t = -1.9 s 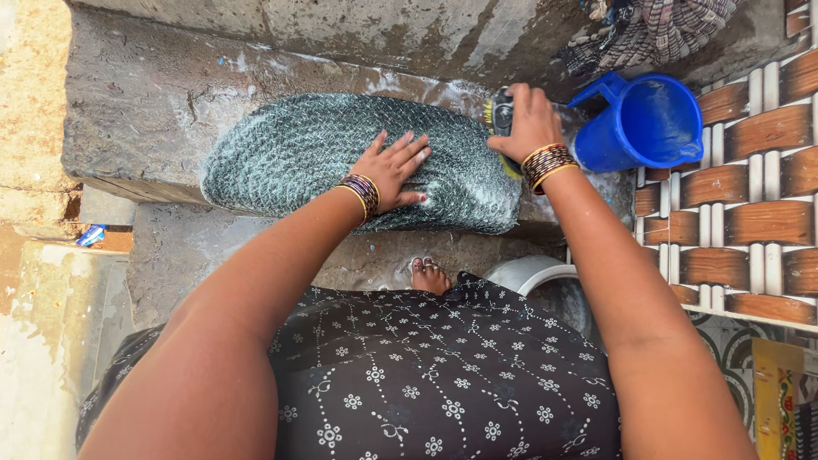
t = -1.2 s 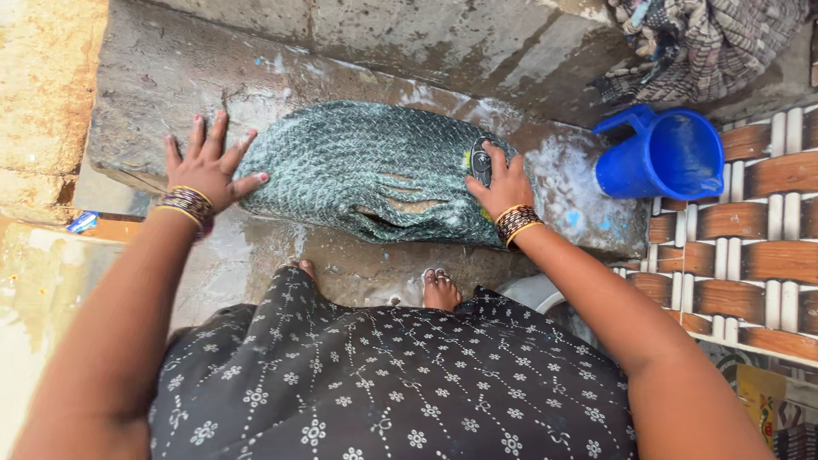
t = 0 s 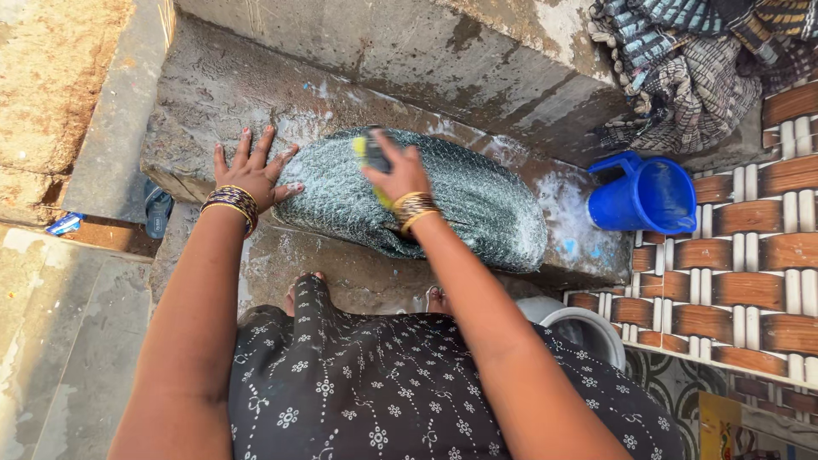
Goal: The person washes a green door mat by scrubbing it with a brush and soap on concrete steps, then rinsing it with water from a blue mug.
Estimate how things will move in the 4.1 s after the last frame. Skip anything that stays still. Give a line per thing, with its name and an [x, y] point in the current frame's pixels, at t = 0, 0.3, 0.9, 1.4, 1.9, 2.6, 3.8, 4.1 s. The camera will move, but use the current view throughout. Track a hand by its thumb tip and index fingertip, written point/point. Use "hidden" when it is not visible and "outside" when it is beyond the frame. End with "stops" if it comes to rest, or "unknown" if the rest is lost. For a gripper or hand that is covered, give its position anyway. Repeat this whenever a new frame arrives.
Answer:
green woven door mat: [415, 192] [398, 192] [395, 186] [413, 190] [393, 188] [386, 181] stops
black scrub brush with yellow bristles: [374, 156] [522, 196] [515, 218] [280, 167] [481, 169] [475, 180] [414, 188] [471, 213]
left hand: [301, 190]/[296, 147] [301, 187]/[292, 145] [300, 183]/[293, 143] [292, 185]/[286, 152] [298, 182]/[290, 142] [296, 168]/[293, 134] [290, 187]/[282, 130] [302, 194]/[278, 131]
right hand: [365, 175]/[380, 137] [511, 185]/[544, 169] [499, 216]/[530, 193] [275, 179]/[290, 134] [463, 166]/[493, 156] [458, 175]/[495, 155] [411, 216]/[426, 176] [451, 222]/[480, 190]

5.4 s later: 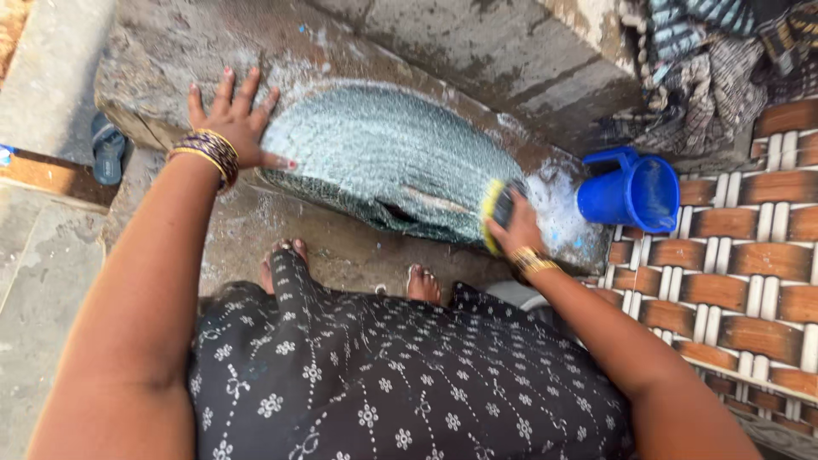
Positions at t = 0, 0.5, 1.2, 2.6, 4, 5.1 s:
green woven door mat: [394, 160] [416, 169] [414, 164] [397, 168] [394, 166] [419, 170]
black scrub brush with yellow bristles: [500, 211] [287, 124] [293, 112] [397, 173] [500, 164] [581, 254]
left hand: [290, 163]/[273, 85] [284, 169]/[275, 87] [291, 169]/[273, 81] [281, 133]/[266, 76] [283, 176]/[264, 78] [264, 129]/[242, 110]
right hand: [487, 220]/[515, 187] [269, 150]/[292, 101] [288, 135]/[310, 84] [378, 181]/[401, 157] [486, 169]/[518, 146] [523, 224]/[550, 228]

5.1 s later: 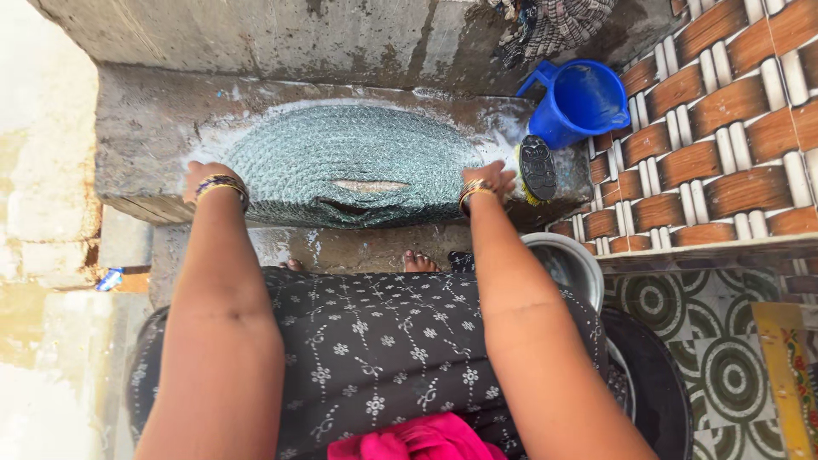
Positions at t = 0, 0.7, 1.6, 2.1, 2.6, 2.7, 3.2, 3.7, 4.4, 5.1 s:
green woven door mat: [351, 164] [351, 169] [363, 155] [369, 186] [357, 163] [356, 164] [353, 165] stops
black scrub brush with yellow bristles: [536, 169] [536, 169] [536, 169] [536, 169] [536, 169] [528, 174] [507, 168] [470, 117] [389, 172] [416, 193]
left hand: [228, 180]/[212, 174] [236, 192]/[226, 192] [97, 132]/[74, 126] [173, 145]/[141, 135] [294, 200]/[276, 154] [294, 206]/[275, 155] [291, 219]/[271, 156] stops
right hand: [465, 172]/[496, 166] [463, 186]/[481, 189] [588, 115]/[596, 104] [532, 118]/[541, 109] [455, 172]/[469, 145] [486, 183]/[509, 157] [498, 181]/[513, 153] [456, 134]/[461, 105] [389, 196]/[400, 174] [412, 216]/[407, 189]

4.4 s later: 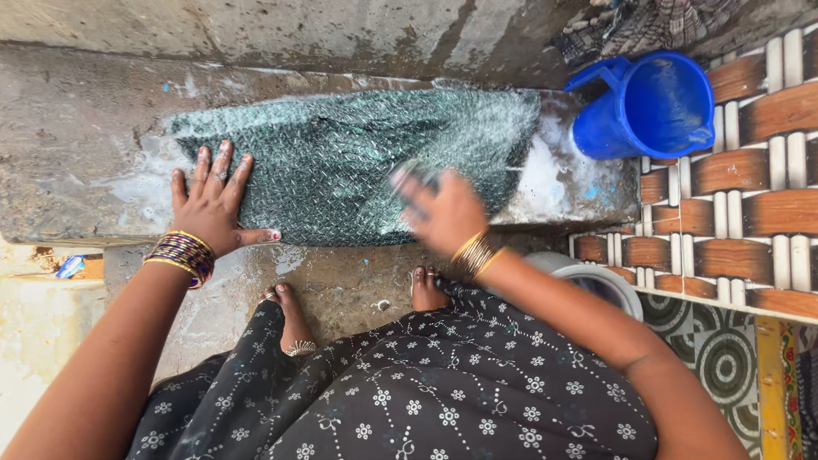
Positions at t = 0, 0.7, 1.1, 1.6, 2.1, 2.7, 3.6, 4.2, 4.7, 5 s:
green woven door mat: [358, 164] [357, 167] [355, 160] [354, 159] [352, 159] [371, 157] [354, 149] [354, 163] [352, 150] [379, 143]
black scrub brush with yellow bristles: [414, 188] [447, 211] [482, 206] [532, 161] [528, 148] [282, 247] [287, 215] [193, 180] [481, 199] [208, 161]
left hand: [277, 242]/[247, 155] [274, 242]/[249, 154] [276, 240]/[247, 151] [275, 239]/[246, 152] [275, 238]/[244, 151] [274, 235]/[254, 154] [221, 177]/[199, 132] [160, 170]/[154, 121] [254, 204]/[219, 134] [262, 206]/[203, 148]
right hand: [411, 213]/[427, 183] [437, 235]/[434, 200] [468, 230]/[474, 193] [512, 190]/[524, 148] [515, 171]/[525, 127] [317, 267]/[267, 254] [323, 242]/[278, 214] [224, 206]/[181, 168] [488, 229]/[454, 201] [241, 192]/[203, 150]

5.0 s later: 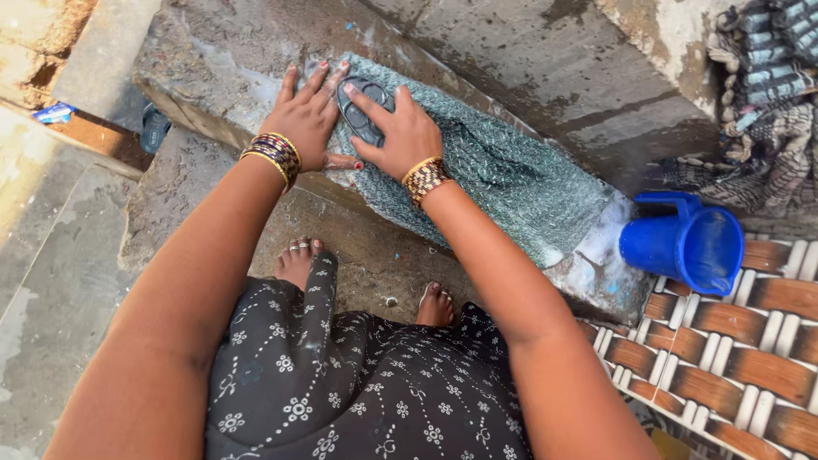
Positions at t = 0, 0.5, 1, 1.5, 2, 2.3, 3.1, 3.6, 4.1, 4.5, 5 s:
green woven door mat: [476, 164] [464, 162] [463, 159] [471, 158] [459, 166] [469, 175] [522, 214] [522, 214] [522, 214] [502, 187] [591, 152]
black scrub brush with yellow bristles: [364, 110] [472, 189] [571, 201] [380, 114] [526, 166] [340, 130] [692, 252] [654, 303] [626, 306] stops
left hand: [356, 167]/[331, 92] [365, 168]/[349, 79] [361, 161]/[336, 68] [360, 162]/[338, 66] [364, 165]/[339, 75] [353, 149]/[364, 87] [430, 204]/[424, 124] [501, 314]/[496, 231] [496, 296]/[485, 221] [505, 299]/[489, 225] [473, 252]/[469, 207]
right hand: [357, 147]/[352, 97] [461, 214]/[460, 172] [560, 203]/[586, 174] [370, 147]/[384, 91] [510, 165]/[547, 140] [326, 166]/[346, 108] [635, 256]/[708, 244] [628, 297]/[666, 295] [615, 267]/[643, 249] [512, 235]/[511, 220] [767, 152]/[794, 130]

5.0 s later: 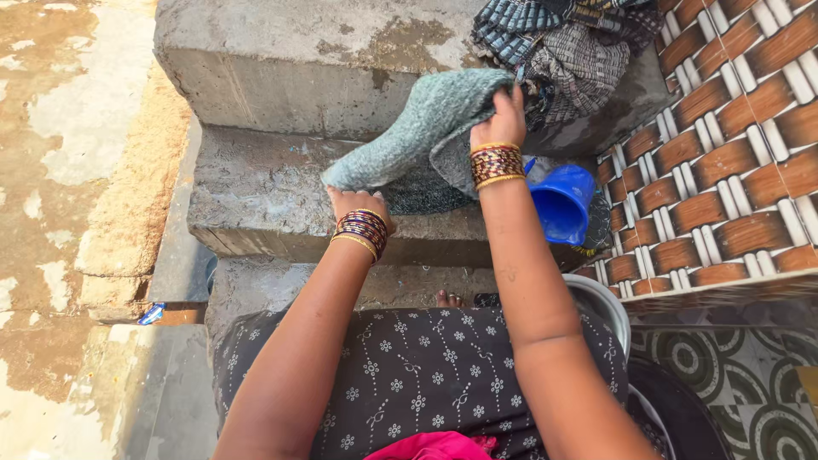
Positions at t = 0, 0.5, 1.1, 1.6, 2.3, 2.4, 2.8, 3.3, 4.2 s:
green woven door mat: [422, 134] [414, 192] [407, 204] [410, 148] [411, 155] [411, 140] [391, 202] [410, 131] [388, 182]
left hand: [382, 216]/[374, 196] [396, 236]/[373, 212] [395, 167]/[364, 175] [400, 160]/[384, 140] [392, 137]/[381, 151] [387, 125]/[375, 141] [358, 175]/[341, 189] [393, 105]/[372, 123] [437, 209]/[421, 162]
right hand: [498, 84]/[502, 68] [441, 147]/[445, 144] [423, 173]/[445, 169] [414, 142]/[431, 139] [424, 139]/[429, 128] [426, 134]/[431, 120] [423, 178]/[424, 183] [443, 131]/[435, 125] [485, 102]/[488, 96]

